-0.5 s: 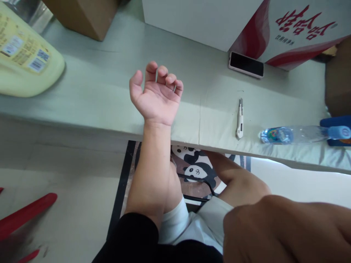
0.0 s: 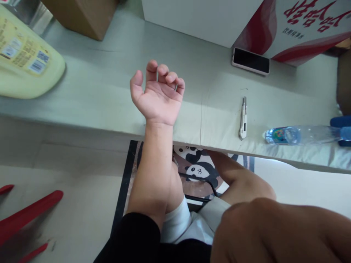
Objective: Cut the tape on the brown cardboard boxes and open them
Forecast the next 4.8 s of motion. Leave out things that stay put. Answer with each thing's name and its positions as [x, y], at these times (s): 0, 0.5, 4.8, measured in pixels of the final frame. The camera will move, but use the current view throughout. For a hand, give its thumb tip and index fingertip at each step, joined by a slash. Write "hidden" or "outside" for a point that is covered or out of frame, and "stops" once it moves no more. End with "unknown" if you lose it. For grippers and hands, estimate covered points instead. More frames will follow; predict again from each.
small brown cardboard box with clear tape: [85, 16] [85, 16] [218, 107]
left hand: [132, 59]/[153, 66] [116, 66]/[135, 73] unknown

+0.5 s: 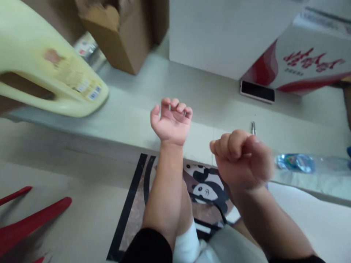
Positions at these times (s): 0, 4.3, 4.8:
small brown cardboard box with clear tape: [118, 33] [258, 138] [305, 121]
right hand: [253, 136]/[239, 166] [250, 173]/[239, 157] [274, 170]/[283, 151]

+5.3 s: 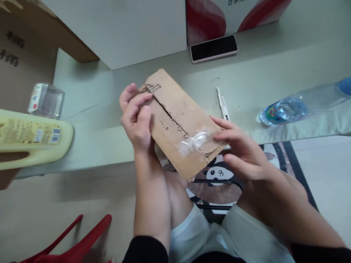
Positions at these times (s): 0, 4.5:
small brown cardboard box with clear tape: [180, 124] [206, 98]
left hand: [147, 103]/[151, 98] [148, 96]/[155, 105]
right hand: [223, 151]/[213, 138] [249, 134]/[241, 111]

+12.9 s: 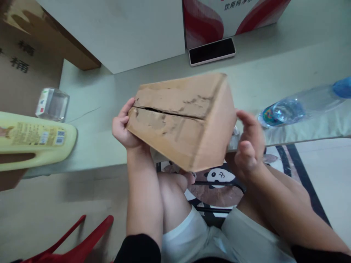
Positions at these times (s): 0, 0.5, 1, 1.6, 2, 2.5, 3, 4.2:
brown cardboard box with torn flaps: [181, 121] [185, 60] [218, 94] [231, 92] [227, 93] [228, 93] [227, 94] [221, 96]

